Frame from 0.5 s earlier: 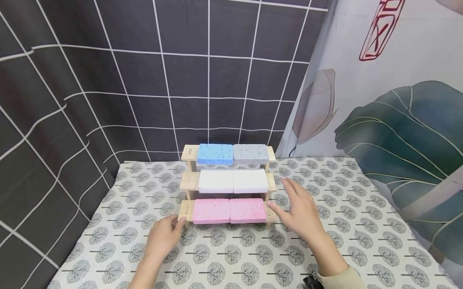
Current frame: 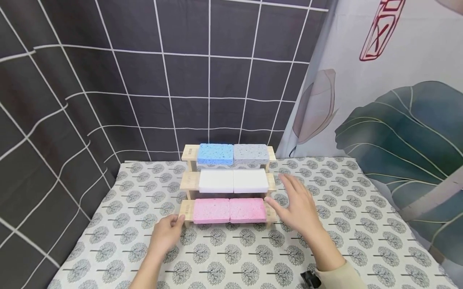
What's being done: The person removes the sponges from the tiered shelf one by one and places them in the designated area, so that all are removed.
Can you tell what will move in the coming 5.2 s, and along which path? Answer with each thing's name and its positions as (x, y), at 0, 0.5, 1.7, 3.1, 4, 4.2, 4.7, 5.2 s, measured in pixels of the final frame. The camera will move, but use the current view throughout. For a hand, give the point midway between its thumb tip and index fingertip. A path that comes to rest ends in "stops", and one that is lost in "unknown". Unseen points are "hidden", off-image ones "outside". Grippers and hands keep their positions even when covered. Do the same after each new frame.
gray sponge: (251, 153) (251, 153) (251, 153) (251, 154) (256, 153) (258, 153) (264, 154) (272, 156)
right hand: (276, 186) (274, 184) (274, 162) (260, 150) (265, 152) (267, 152) (273, 152) (281, 154)

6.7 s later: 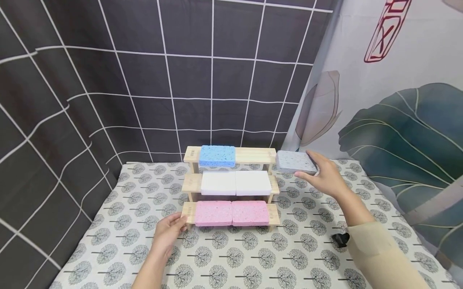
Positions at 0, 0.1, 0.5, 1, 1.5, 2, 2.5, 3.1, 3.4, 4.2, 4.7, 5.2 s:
gray sponge: (296, 162) (298, 162) (301, 165) (302, 171) (299, 177) (296, 182) (292, 188) (292, 192) stops
right hand: (306, 162) (308, 162) (311, 164) (311, 171) (308, 177) (304, 182) (300, 186) (299, 190) (300, 192) (303, 180) (302, 172) (298, 167)

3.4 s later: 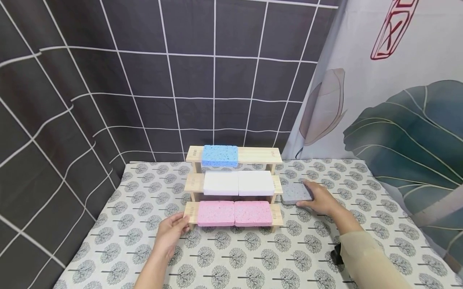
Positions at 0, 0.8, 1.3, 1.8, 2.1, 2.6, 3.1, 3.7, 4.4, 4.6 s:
right hand: (304, 193) (307, 181) (306, 172) (302, 167) (301, 165) (300, 160) (298, 156) (294, 155) (286, 154) (282, 153)

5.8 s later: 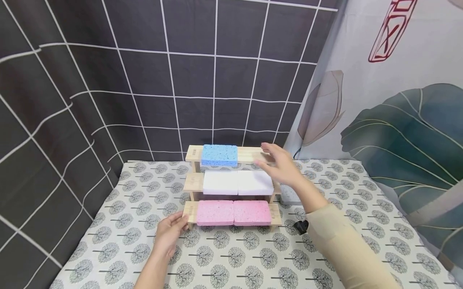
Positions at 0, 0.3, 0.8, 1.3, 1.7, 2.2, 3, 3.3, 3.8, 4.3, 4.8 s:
blue sponge: (220, 155) (220, 155) (220, 155) (220, 155) (219, 154) (220, 155) (231, 151) (236, 154) (246, 156) (257, 156) (265, 157)
right hand: (261, 153) (255, 152) (245, 152) (237, 153) (231, 154) (229, 155) (240, 152) (245, 154) (255, 156) (267, 157) (275, 158)

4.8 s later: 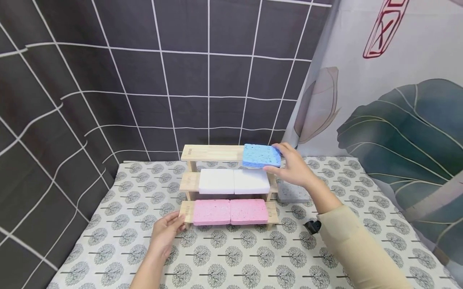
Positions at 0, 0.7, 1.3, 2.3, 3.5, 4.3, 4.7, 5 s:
blue sponge: (261, 156) (271, 159) (278, 162) (292, 163) (305, 168) (316, 178) (322, 181) (325, 184)
right hand: (271, 157) (280, 159) (287, 162) (302, 162) (317, 167) (328, 177) (333, 180) (337, 182)

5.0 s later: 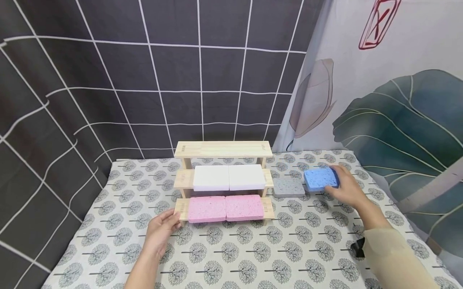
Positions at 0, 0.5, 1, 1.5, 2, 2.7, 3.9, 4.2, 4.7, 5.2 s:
right hand: (332, 177) (332, 180) (330, 181) (332, 183) (327, 177) (319, 174) (294, 172) (286, 173) (280, 174) (276, 173)

